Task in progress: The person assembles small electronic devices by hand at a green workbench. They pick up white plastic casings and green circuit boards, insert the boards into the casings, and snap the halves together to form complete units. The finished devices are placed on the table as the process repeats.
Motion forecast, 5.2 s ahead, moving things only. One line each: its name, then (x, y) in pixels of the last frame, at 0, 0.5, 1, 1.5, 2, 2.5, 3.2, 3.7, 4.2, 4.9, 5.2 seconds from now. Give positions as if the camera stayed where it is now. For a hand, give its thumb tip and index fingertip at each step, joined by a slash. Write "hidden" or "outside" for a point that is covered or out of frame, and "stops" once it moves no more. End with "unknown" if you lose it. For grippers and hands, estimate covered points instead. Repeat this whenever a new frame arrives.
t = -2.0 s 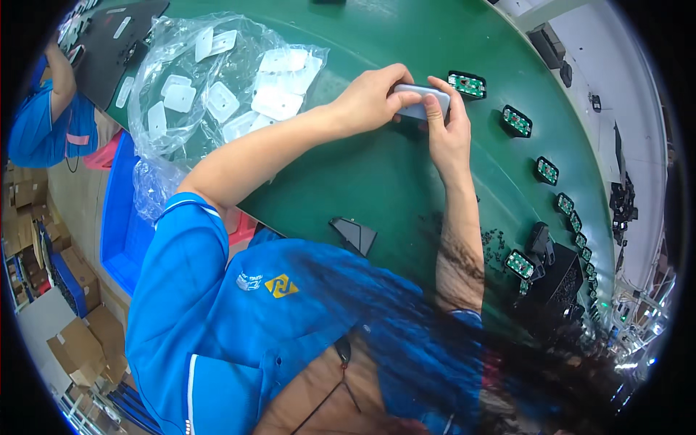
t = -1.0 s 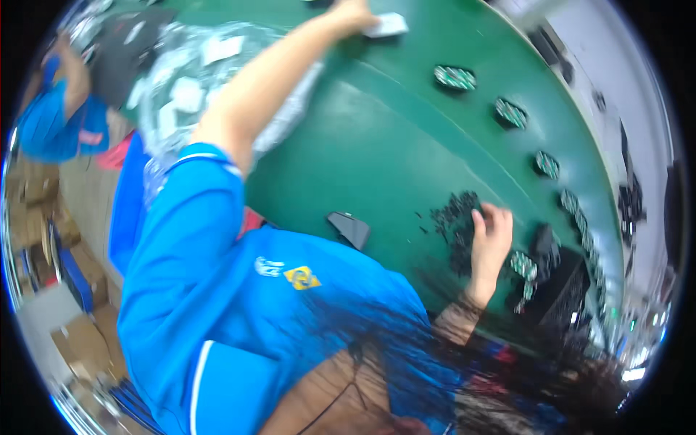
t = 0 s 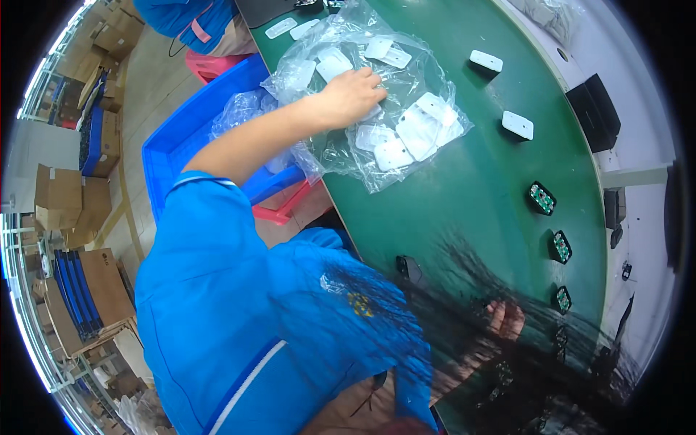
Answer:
translucent white plastic cover: (368, 108) (440, 145) (470, 284) (479, 279) (494, 271) (488, 269) (483, 274) (479, 225) (488, 224) (494, 234) hidden
black housing with green circuit board: (542, 198) (542, 198) (542, 198) (542, 198) (542, 198) (542, 198) (542, 198) (542, 198) (538, 239) (511, 256) (501, 240)
small black plastic button: hidden hidden (480, 289) (488, 273) (490, 274) (487, 273) (484, 271) (481, 220) hidden hidden hidden
left hand: (361, 106)/(384, 93) (440, 139)/(470, 130) (470, 283)/(487, 284) (480, 273)/(487, 273) (482, 269)/(488, 267) (483, 269)/(483, 268) (483, 269)/(483, 270) (481, 207)/(481, 207) (487, 238)/(497, 208) (481, 227)/(507, 221) (468, 225)/(501, 227)
right hand: (502, 304)/(507, 298) (502, 297)/(517, 290) (482, 292)/(495, 280) (487, 283)/(495, 280) (488, 280)/(492, 286) (476, 274)/(485, 282) (483, 277)/(488, 277) (529, 215)/(550, 207) (533, 246)/(545, 240) (505, 274)/(523, 257) (504, 253)/(513, 232)

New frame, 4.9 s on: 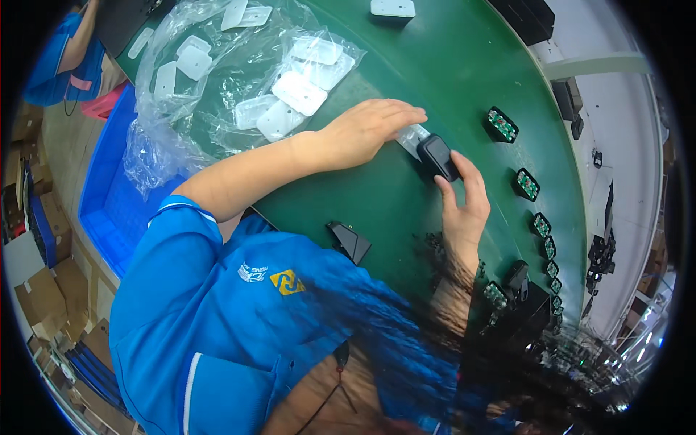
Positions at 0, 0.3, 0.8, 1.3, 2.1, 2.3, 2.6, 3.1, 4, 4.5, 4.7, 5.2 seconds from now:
translucent white plastic cover: (413, 139) hidden hidden hidden (443, 70) (436, 64) (434, 56) (446, 47) stops
black housing with green circuit board: (438, 158) (418, 143) (417, 145) (420, 148) (437, 79) (433, 70) (431, 61) (441, 57) stops
translucent white plastic cover: (194, 63) (194, 63) (194, 63) (194, 63) (194, 63) (194, 63) (194, 63) (194, 63) (194, 63) (203, 50) (195, 50) (440, 253)
black housing with green circuit board: (349, 241) (349, 241) (349, 241) (349, 241) (349, 241) (349, 241) (349, 241) (353, 254) (362, 216) stops
left hand: (394, 137)/(421, 120) (378, 140)/(417, 130) (378, 142)/(415, 135) (386, 145)/(420, 138) (433, 60)/(421, 64) (433, 49)/(417, 58) (432, 36)/(419, 28) (350, 243)/(382, 251) (305, 108)/(308, 92) (218, 65)/(202, 62) (194, 54)/(188, 55) (436, 227)/(461, 224)
right hand: (442, 179)/(456, 155) (432, 156)/(433, 131) (433, 160)/(429, 134) (433, 165)/(428, 138) (531, 250)/(532, 237) (487, 304)/(496, 295) (468, 264)/(487, 257) (423, 242)/(430, 217) (482, 248)/(485, 249) (494, 240)/(497, 234) (503, 243)/(506, 236) (468, 231)/(488, 215)

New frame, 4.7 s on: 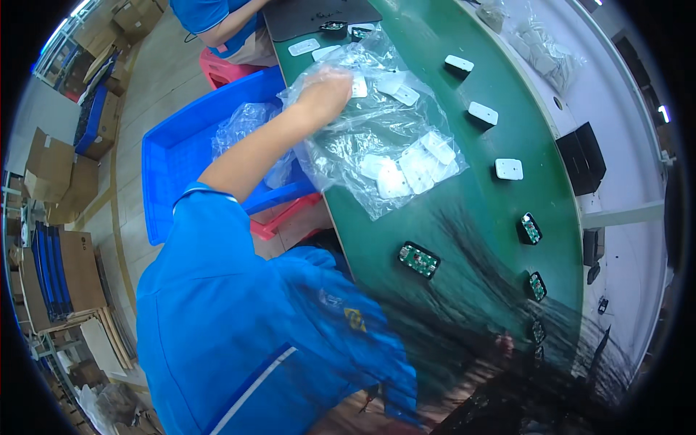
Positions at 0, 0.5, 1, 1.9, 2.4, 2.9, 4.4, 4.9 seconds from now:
translucent white plastic cover: (352, 85) (468, 300) (465, 309) (483, 304) (476, 307) (476, 306) (482, 259) hidden
black housing with green circuit board: (529, 228) (529, 228) (529, 228) (529, 228) (529, 228) (529, 228) (496, 272) (485, 259)
small black plastic button: hidden (482, 296) (479, 302) (473, 303) (471, 308) (470, 300) hidden hidden
left hand: (349, 87)/(343, 84) (468, 286)/(487, 287) (471, 296)/(476, 296) (465, 302)/(473, 301) (466, 303)/(464, 303) (468, 293)/(472, 295) (469, 250)/(496, 247) (457, 238)/(486, 249)
right hand: (500, 339)/(504, 335) (488, 297)/(505, 290) (476, 309)/(486, 308) (469, 310)/(473, 316) (473, 314)/(489, 314) (468, 307)/(472, 310) (490, 290)/(508, 276) (481, 273)/(498, 257)

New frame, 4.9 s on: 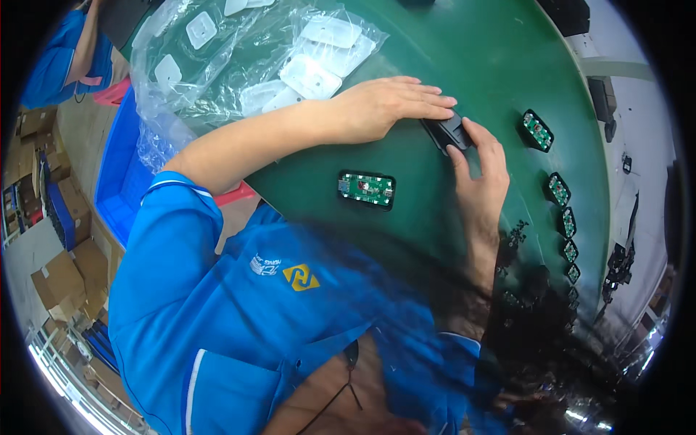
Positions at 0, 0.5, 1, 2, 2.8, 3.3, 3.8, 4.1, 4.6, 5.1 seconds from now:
black housing with green circuit board: (448, 130) (453, 136) (486, 147) (504, 92) stops
translucent white plastic cover: hidden hidden hidden hidden (386, 74) (476, 227) (480, 224) (479, 226) (478, 235) (470, 240)
small black plastic button: hidden hidden hidden hidden hidden (474, 248) (478, 240) (473, 236) (476, 245) (462, 194)
left hand: (402, 114)/(448, 115) (408, 119)/(448, 123) (451, 120)/(472, 104) (387, 78)/(388, 61) (352, 81)/(354, 79) (456, 245)/(459, 226) (469, 218)/(470, 214) (462, 228)/(470, 222) (461, 242)/(466, 233) (462, 244)/(461, 237)
right hand: (453, 149)/(468, 121) (454, 155)/(459, 125) (479, 139)/(489, 118) (539, 234)/(539, 234) (498, 219)/(505, 208) (472, 242)/(476, 240) (472, 238)/(480, 238) (470, 234)/(477, 238) (470, 239)/(475, 243) (465, 245)/(481, 235)

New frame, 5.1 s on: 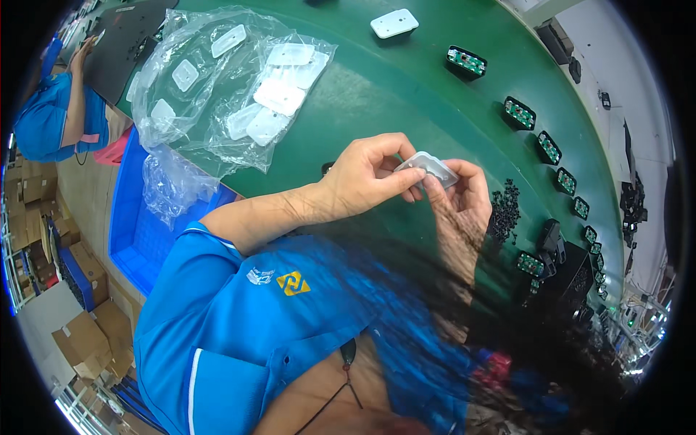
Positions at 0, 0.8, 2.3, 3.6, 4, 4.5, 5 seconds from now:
translucent white plastic cover: (426, 172) (375, 112) (377, 107) (377, 107) (396, 101) (368, 105) hidden
black housing with green circuit board: (465, 62) (458, 56) (413, 184) (455, 159) (458, 137) (389, 101) (381, 101)
small black plastic button: (402, 134) (375, 101) (366, 100) hidden hidden hidden hidden
left hand: (418, 176)/(417, 173) (371, 88)/(375, 81) (398, 202)/(436, 150) (406, 145)/(410, 86) (391, 126)/(401, 86) (354, 106)/(377, 69) (351, 115)/(383, 97)
right hand: (425, 179)/(440, 167) (460, 69)/(475, 45) (430, 197)/(432, 180) (477, 166)/(463, 146) (473, 151)/(478, 129) (410, 116)/(410, 93) (400, 123)/(394, 99)

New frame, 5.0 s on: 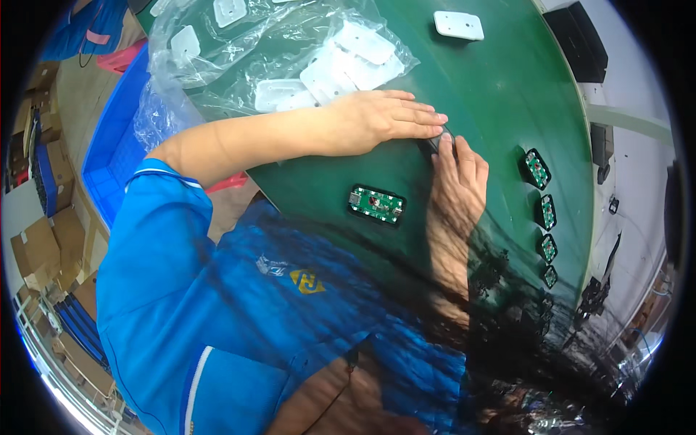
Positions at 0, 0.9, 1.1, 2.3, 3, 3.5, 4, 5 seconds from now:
translucent white plastic cover: hidden hidden (458, 153) (483, 239) (465, 252) (468, 270) (518, 107) (482, 42)
black housing with green circuit board: (438, 139) (461, 147) (472, 146) (479, 225) (464, 235) (473, 240) (509, 106) (475, 51)
left hand: (397, 130)/(438, 129) (439, 140)/(457, 123) (454, 132)/(466, 115) (457, 231)/(481, 203) (452, 228)/(465, 207) (443, 242)/(477, 227) (506, 97)/(508, 82) (476, 46)/(462, 13)
right hand: (440, 161)/(447, 137) (456, 152)/(478, 131) (472, 144)/(481, 130) (467, 243)/(495, 216) (451, 262)/(478, 231) (475, 257)/(486, 226) (528, 249)/(539, 224) (482, 260)/(490, 260)

